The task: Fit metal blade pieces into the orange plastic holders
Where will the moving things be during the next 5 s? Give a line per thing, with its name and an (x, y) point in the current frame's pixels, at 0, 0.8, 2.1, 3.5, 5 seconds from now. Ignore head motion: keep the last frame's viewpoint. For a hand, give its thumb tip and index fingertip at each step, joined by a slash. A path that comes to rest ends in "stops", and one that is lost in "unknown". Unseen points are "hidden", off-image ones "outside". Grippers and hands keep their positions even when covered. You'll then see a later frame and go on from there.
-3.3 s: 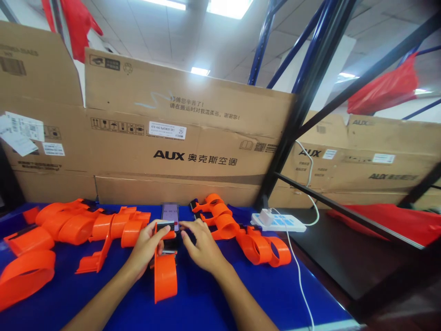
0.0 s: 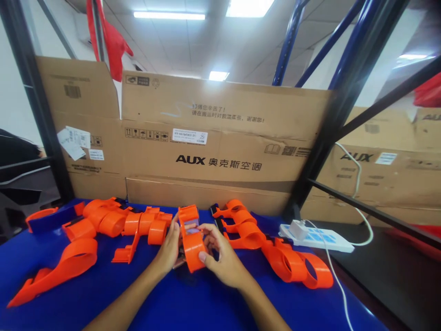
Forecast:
orange tape dispenser holder: (192, 241) (202, 237) (194, 234) (168, 225) (167, 225)
orange tape dispenser holder: (231, 209) (231, 209) (231, 209) (226, 210) (216, 198)
black plastic clip: (214, 209) (214, 209) (214, 209) (214, 209) (199, 205)
left hand: (175, 220)/(184, 211) (181, 256)/(187, 250) (159, 243)/(161, 219) (156, 234)/(166, 220) (185, 238)/(190, 231)
right hand: (198, 251)/(198, 228) (209, 238)/(205, 221) (201, 229)/(197, 225) (222, 201)/(227, 195) (224, 188)/(234, 184)

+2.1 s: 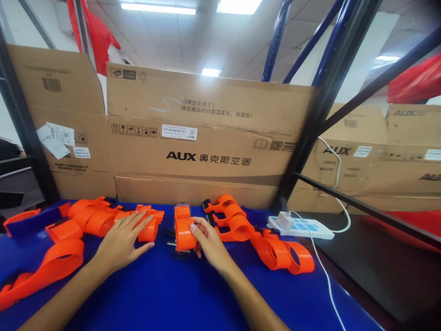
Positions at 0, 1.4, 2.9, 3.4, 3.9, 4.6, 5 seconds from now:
orange tape dispenser holder: (184, 230) (159, 223) stops
orange tape dispenser holder: (223, 203) (218, 206) (208, 194) (186, 226) (183, 240) (178, 261) (175, 258)
black plastic clip: (206, 203) (206, 205) (190, 201) (185, 193) (184, 204) (182, 219) (178, 215)
metal blade strip: hidden hidden (187, 203) (184, 189) (183, 200) (182, 215) hidden
translucent blue plastic flap: hidden hidden (193, 194) (190, 198) (189, 211) (187, 230) (186, 231)
left hand: (150, 240)/(152, 216) (147, 232)/(157, 217) (175, 234)/(181, 227) (178, 212)/(181, 208) unknown
right hand: (191, 224)/(188, 221) (213, 196)/(218, 191) (215, 184)/(224, 180) (195, 212)/(192, 222) (190, 223)/(192, 220) (189, 231)/(194, 243) (190, 230)/(190, 240)

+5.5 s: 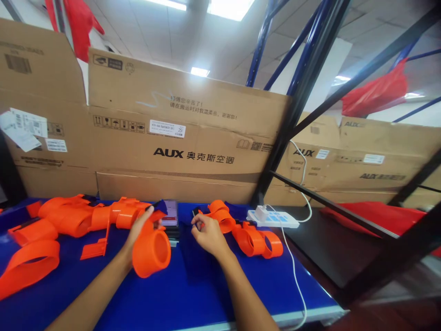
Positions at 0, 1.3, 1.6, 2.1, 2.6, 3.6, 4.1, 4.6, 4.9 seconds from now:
orange tape dispenser holder: (151, 246) (164, 267) (160, 267) (161, 266) (148, 271) (160, 257) (160, 259) (149, 250) (157, 260)
black plastic clip: hidden (172, 222) (171, 222) (172, 222) (168, 222) (165, 217) (176, 219) (171, 243) hidden
metal blade strip: hidden hidden hidden hidden (168, 218) (163, 213) (164, 215) (152, 204) (166, 214)
translucent blue plastic flap: (161, 208) hidden hidden hidden (193, 218) hidden hidden hidden hidden
left hand: (154, 207)/(156, 215) (171, 220)/(172, 226) (169, 218)/(169, 237) (169, 218)/(170, 231) (164, 215)/(159, 235) (163, 214)/(160, 227) (164, 214)/(163, 228) (148, 206)/(148, 230) (163, 212)/(161, 228)
right hand: (196, 226)/(192, 223) (177, 231)/(176, 211) (177, 231)/(174, 211) (177, 232)/(174, 213) (194, 218)/(186, 217) (194, 210)/(191, 207) (182, 223)/(178, 215) (174, 238)/(174, 232) (179, 225)/(177, 219)

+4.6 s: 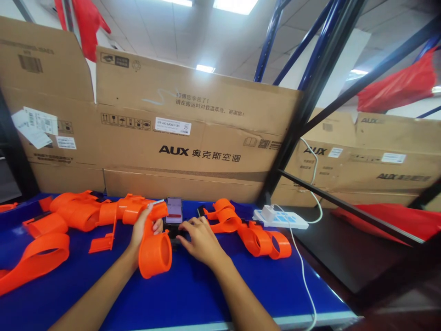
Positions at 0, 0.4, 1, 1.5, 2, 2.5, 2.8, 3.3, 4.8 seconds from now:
orange tape dispenser holder: (154, 247) (162, 258) (157, 254) (152, 250) (167, 230) (186, 211) (211, 188) (212, 198) hidden
orange tape dispenser holder: (220, 208) (220, 208) (220, 208) (220, 208) (220, 208) (220, 208) (220, 208) (220, 208) (192, 204)
metal blade strip: (158, 202) (171, 212) (200, 207) (172, 259) (165, 260) stops
black plastic clip: (201, 212) (201, 212) (201, 212) (201, 212) (201, 212) (201, 212) (201, 212) (201, 212) (163, 197)
left hand: (154, 203)/(153, 227) (168, 210)/(166, 226) unknown
right hand: (179, 236)/(179, 231) (184, 223)/(182, 217) (202, 211)/(201, 214) (176, 244)/(178, 245) (171, 256)/(175, 213) (197, 215)/(198, 197) (216, 185)/(218, 177) (216, 190)/(219, 188) (189, 196)/(201, 205)

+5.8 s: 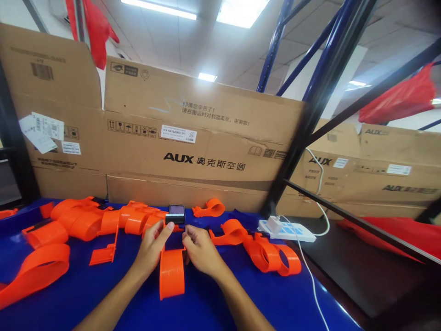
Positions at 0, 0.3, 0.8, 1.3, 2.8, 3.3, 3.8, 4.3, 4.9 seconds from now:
orange tape dispenser holder: (172, 265) (173, 263) (169, 261) (161, 258) (173, 281) (164, 280) (157, 283) (137, 260) (167, 283)
black plastic clip: (175, 219) (176, 218) (171, 213) (167, 214) (177, 229) (178, 230) (174, 231) (149, 217) (179, 233)
metal blade strip: (175, 215) (176, 214) (170, 209) (166, 210) (177, 225) stops
translucent blue plastic flap: (179, 230) (180, 229) (177, 233) (202, 232) hidden hidden hidden hidden hidden
left hand: (173, 222)/(177, 221) (173, 221)/(178, 222) (166, 218)/(168, 232) (161, 216)/(165, 227) (178, 229)/(179, 235) (177, 229)/(176, 238) (175, 229)/(177, 237) (151, 217)/(153, 224) (180, 231)/(181, 235)
right hand: (184, 234)/(185, 243) (188, 233)/(190, 242) (185, 231)/(187, 241) (204, 238)/(199, 229) (186, 240)/(184, 218) (184, 242)/(182, 219) (197, 233)/(188, 228) (182, 257)/(180, 255) (189, 238)/(184, 227)

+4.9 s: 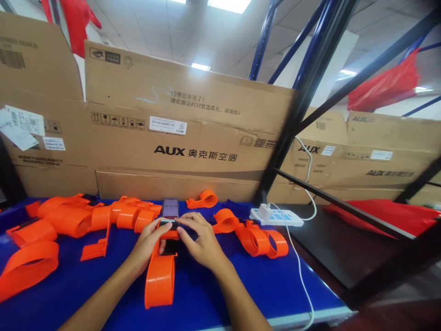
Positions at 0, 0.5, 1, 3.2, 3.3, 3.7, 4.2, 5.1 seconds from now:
orange tape dispenser holder: (160, 272) (149, 263) hidden hidden (155, 241) (175, 215) (211, 202) (211, 208)
black plastic clip: (172, 224) (187, 216) (177, 234) hidden hidden hidden hidden hidden
metal blade strip: (167, 220) (157, 212) hidden hidden hidden hidden hidden hidden
left hand: (172, 223)/(174, 226) (157, 213)/(164, 214) unknown
right hand: (181, 229)/(175, 219) (192, 220)/(190, 215) (181, 232)/(178, 226) (175, 233)/(166, 227) (172, 240)/(169, 220) (182, 226)/(184, 204) (219, 198)/(215, 189) (218, 213)/(226, 202)

